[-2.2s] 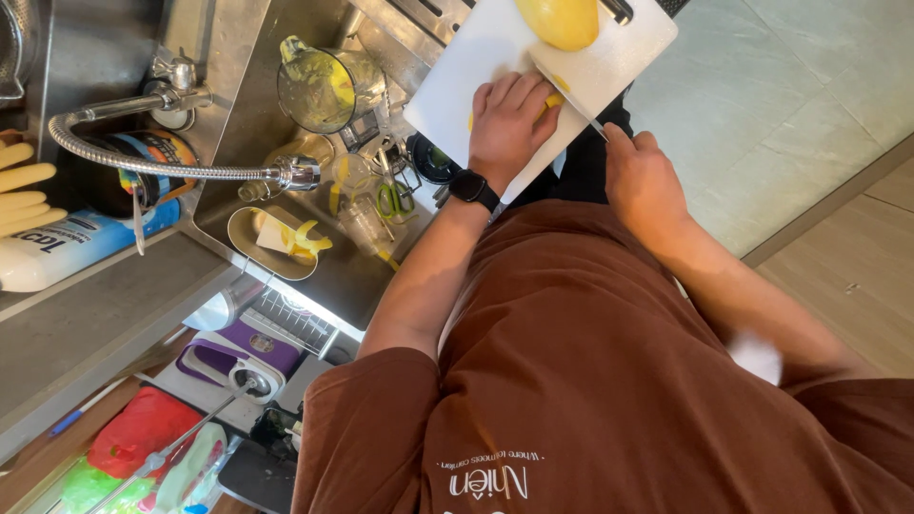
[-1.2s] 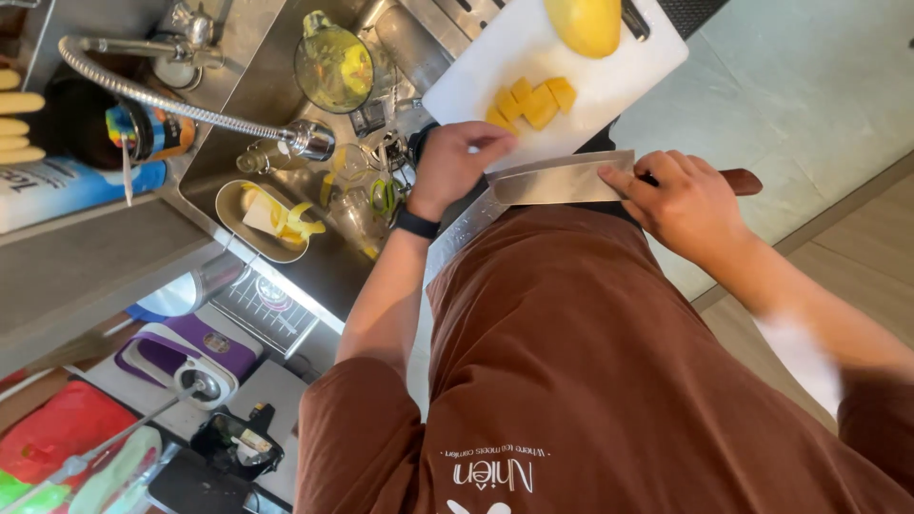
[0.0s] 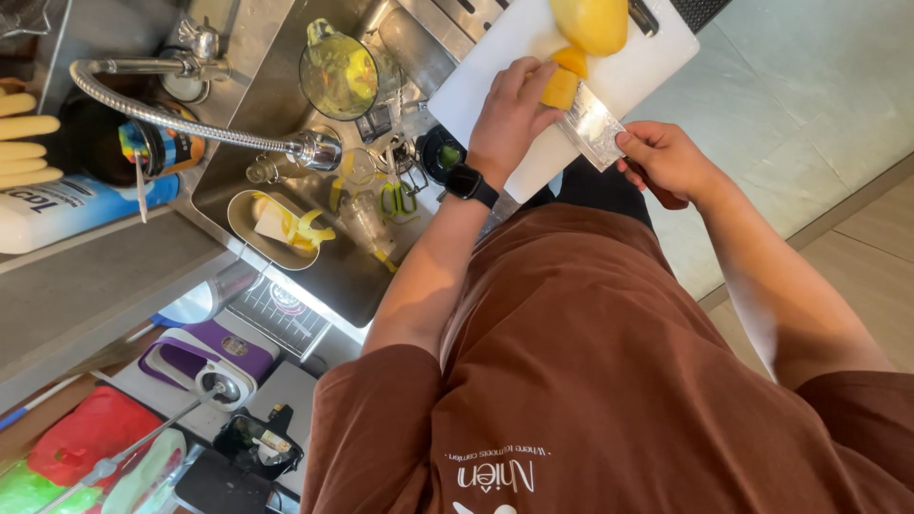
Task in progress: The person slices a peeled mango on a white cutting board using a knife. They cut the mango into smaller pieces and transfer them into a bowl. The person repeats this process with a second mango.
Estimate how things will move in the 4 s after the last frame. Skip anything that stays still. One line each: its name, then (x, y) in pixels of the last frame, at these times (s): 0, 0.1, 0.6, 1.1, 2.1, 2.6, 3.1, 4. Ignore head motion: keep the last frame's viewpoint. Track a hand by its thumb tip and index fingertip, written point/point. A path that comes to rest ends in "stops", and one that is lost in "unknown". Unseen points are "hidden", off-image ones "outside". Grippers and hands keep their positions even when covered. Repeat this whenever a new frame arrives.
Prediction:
cleaver knife with wooden handle: (606, 143) (610, 140) (649, 125) outside (709, 70) (673, 136) (601, 137) (661, 107)
bunch of mango chunks: (563, 83) (566, 82) (597, 50) outside hidden hidden hidden hidden
bunch of mango chunks: (510, 113) (510, 113) (510, 113) (510, 113) (519, 109) (527, 104) (534, 99) (614, 42)
left hand: (560, 114)/(554, 67) (561, 115)/(560, 67) (542, 59)/(542, 35) (584, 74)/(561, 52) (526, 126)/(512, 84) (557, 95)/(547, 85) (526, 133)/(527, 80) (539, 145)/(531, 109)
right hand: (616, 135)/(624, 167) (621, 138)/(627, 160) (669, 123)/(660, 138) outside (755, 72)/(759, 80) (700, 152)/(703, 176) (617, 150)/(619, 171) (683, 112)/(673, 119)

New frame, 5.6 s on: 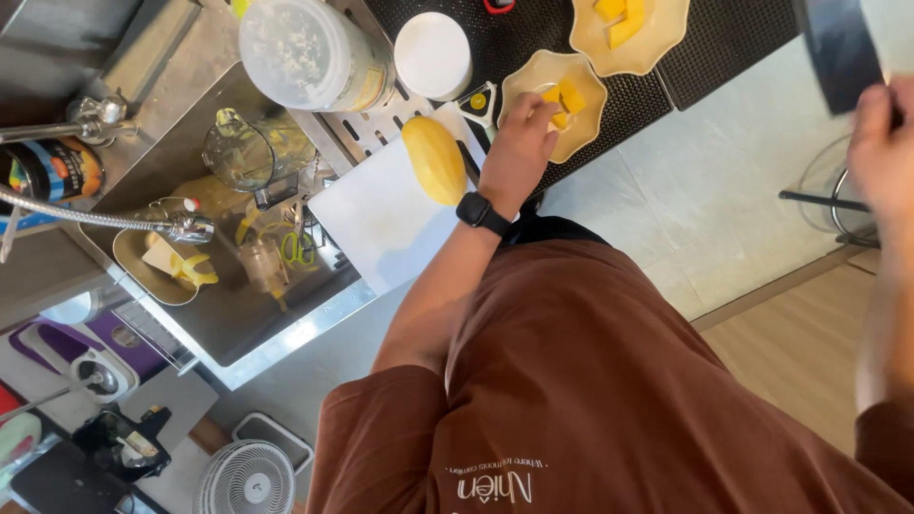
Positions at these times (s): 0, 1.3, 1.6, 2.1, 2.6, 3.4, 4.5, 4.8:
cleaver knife with wooden handle: (845, 71) (490, 260) (436, 270) (296, 375) (286, 379) (272, 369) (259, 370) (268, 364)
large peeled mango: (434, 160) (298, 269) (249, 261) (310, 266) (303, 273) (271, 277) (260, 282) (252, 293)
left hand: (550, 134)/(553, 112) (249, 260)/(292, 239) (182, 270)/(231, 228) (257, 244)/(295, 245) (249, 251)/(302, 261) (204, 257)/(251, 243) (182, 261)/(222, 247) (170, 275)/(194, 245)
right hand: (861, 107)/(860, 110) (487, 283)/(482, 308) (448, 298)/(451, 330) (322, 399)/(304, 373) (307, 401)/(294, 373) (294, 390)/(288, 360) (276, 387)/(270, 355) (286, 389)/(280, 356)

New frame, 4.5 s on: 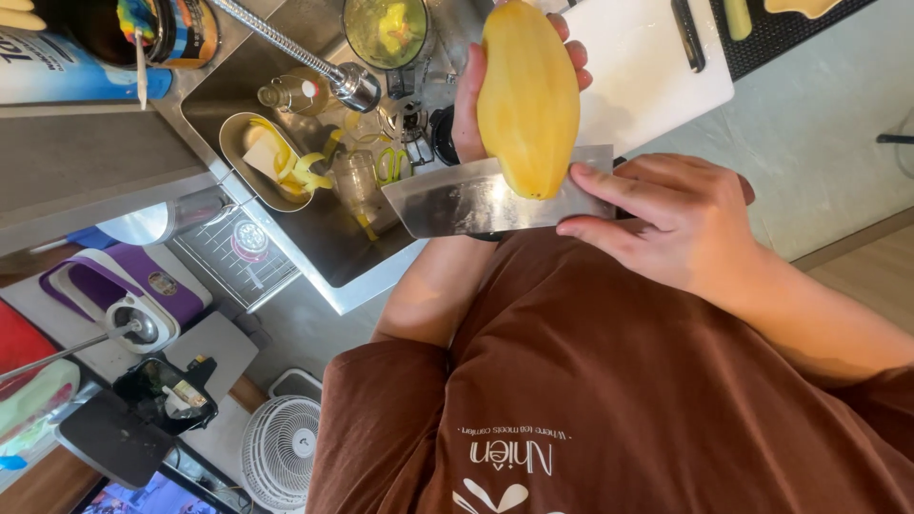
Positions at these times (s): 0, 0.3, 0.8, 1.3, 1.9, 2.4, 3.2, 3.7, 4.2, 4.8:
cleaver knife with wooden handle: (550, 203) (557, 197) (572, 183) (581, 161) (595, 141) (630, 97) (626, 96) (657, 83) (627, 113) (733, 83)
large peeled mango: (528, 100) (528, 109) (530, 109) (508, 119) (520, 123) (562, 94) (549, 108) (569, 118) (572, 71) (666, 2)
mango cheek slice: hidden hidden hidden hidden hidden hidden hidden (514, 135) (529, 62) (548, 70)
left hand: (457, 49)/(528, 19) (451, 60)/(494, 12) (456, 60)/(499, 13) (455, 61)/(500, 10) (485, 60)/(523, 12) (491, 162)/(556, 130) (558, 152)/(575, 121) (567, 173)/(573, 115) (572, 66)/(556, 56) (641, 47)/outside
right hand: (565, 228)/(584, 174) (573, 234)/(590, 179) (571, 226)/(587, 167) (588, 203)/(608, 148) (583, 187)/(609, 129) (601, 150)/(635, 97) (614, 140)/(646, 78) (655, 124)/(701, 61) (648, 147)/(649, 138) (740, 117)/(731, 110)

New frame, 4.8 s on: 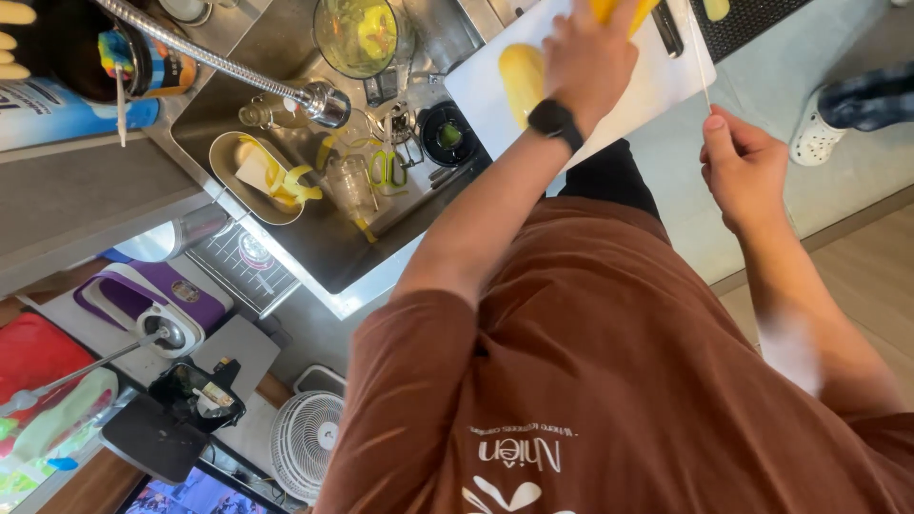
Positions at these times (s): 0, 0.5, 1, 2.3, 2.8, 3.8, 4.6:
cleaver knife with wooden handle: (704, 83) (654, 141) (615, 133) (586, 99) (591, 156) (629, 139) (631, 142)
mango cheek slice: (521, 79) (543, 108) (550, 121) (555, 140) (552, 139) (545, 138) (543, 131)
small mango trimming: hidden hidden hidden (590, 93) (560, 128) hidden hidden
left hand: (612, 49)/outside (514, 130)/(557, 68) (561, 141)/(517, 110) (532, 164)/(558, 120) (569, 137)/(565, 117) (510, 145)/(542, 111) (547, 147)/(504, 86)
right hand: (712, 119)/(706, 110) (672, 183)/(672, 170) (631, 183)/(637, 171) (602, 139)/(612, 118) (606, 163)/(599, 138) (658, 181)/(665, 162) (658, 185)/(660, 172)

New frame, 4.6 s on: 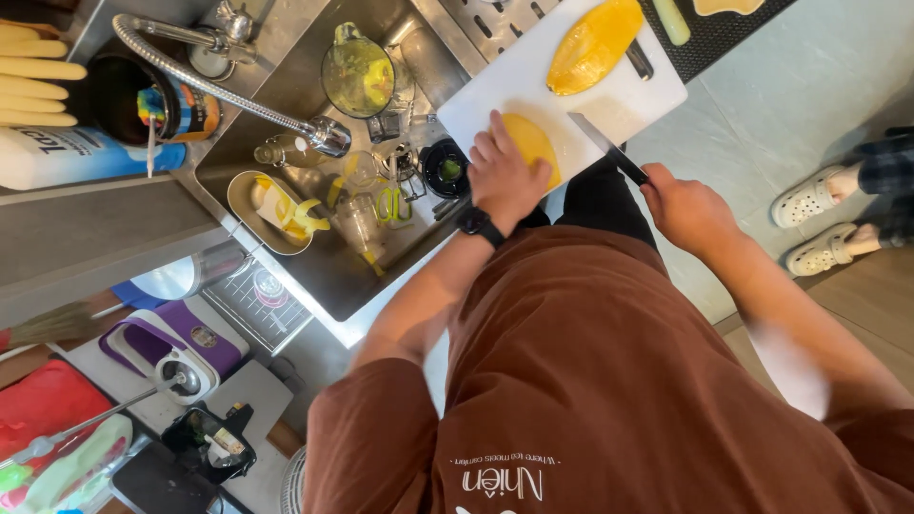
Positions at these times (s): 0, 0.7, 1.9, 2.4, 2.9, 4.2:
cleaver knife with wooden handle: (617, 154) (575, 149) (559, 136) (571, 145) (545, 185) (573, 148)
mango cheek slice: (531, 147) (523, 141) (518, 147) (494, 152) (494, 152) (522, 139)
left hand: (538, 165)/(493, 110) (531, 170)/(518, 127) (521, 172)/(524, 137) (492, 142)/(473, 118) (376, 189)/(349, 186) (532, 172)/(512, 126)
right hand: (646, 192)/(649, 181) (604, 190)/(604, 166) (600, 169)/(583, 137) (601, 173)/(592, 143) (575, 200)/(551, 177) (597, 186)/(603, 168)

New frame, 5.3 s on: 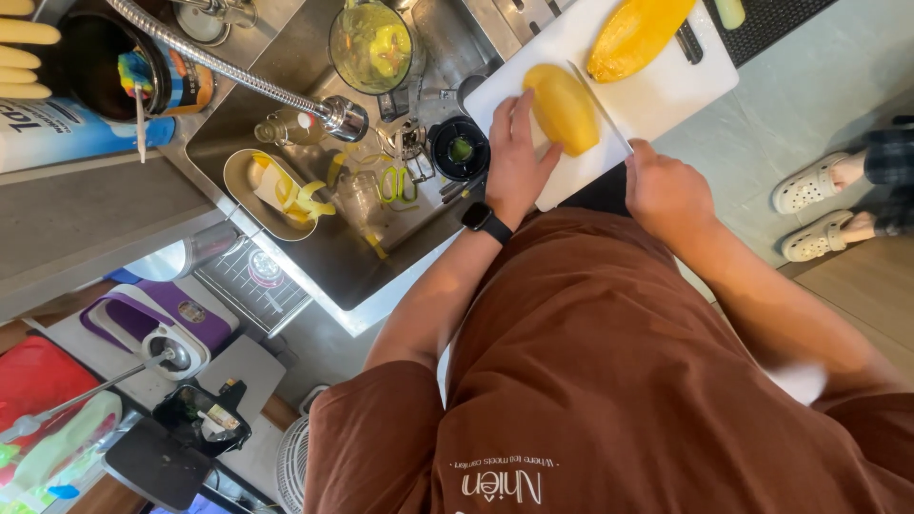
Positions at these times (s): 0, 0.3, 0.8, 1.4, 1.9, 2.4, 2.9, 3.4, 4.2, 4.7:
cleaver knife with wooden handle: (611, 121) (591, 111) (588, 108) (582, 107) (579, 120) (562, 108) (594, 106) (642, 153) (628, 137) (627, 138)
mango cheek slice: (561, 109) (566, 106) (566, 102) (562, 105) (562, 104) (561, 102) (564, 107) (578, 114) (572, 122) (572, 125)
left hand: (558, 143)/(530, 91) (573, 139)/(541, 86) (577, 142)/(541, 86) (576, 144)/(539, 86) (562, 138)/(538, 96) (565, 141)/(539, 98) (546, 145)/(550, 93) (543, 137)/(577, 87) (562, 159)/(543, 110) (569, 160)/(548, 108)
right hand: (630, 166)/(637, 153) (612, 154)/(622, 154) (629, 168)/(621, 157) (599, 146)/(606, 135) (600, 164)/(607, 153) (595, 156)/(591, 141) (614, 151)/(620, 136) (665, 204)/(674, 193) (647, 187)/(656, 174) (644, 183)/(652, 170)

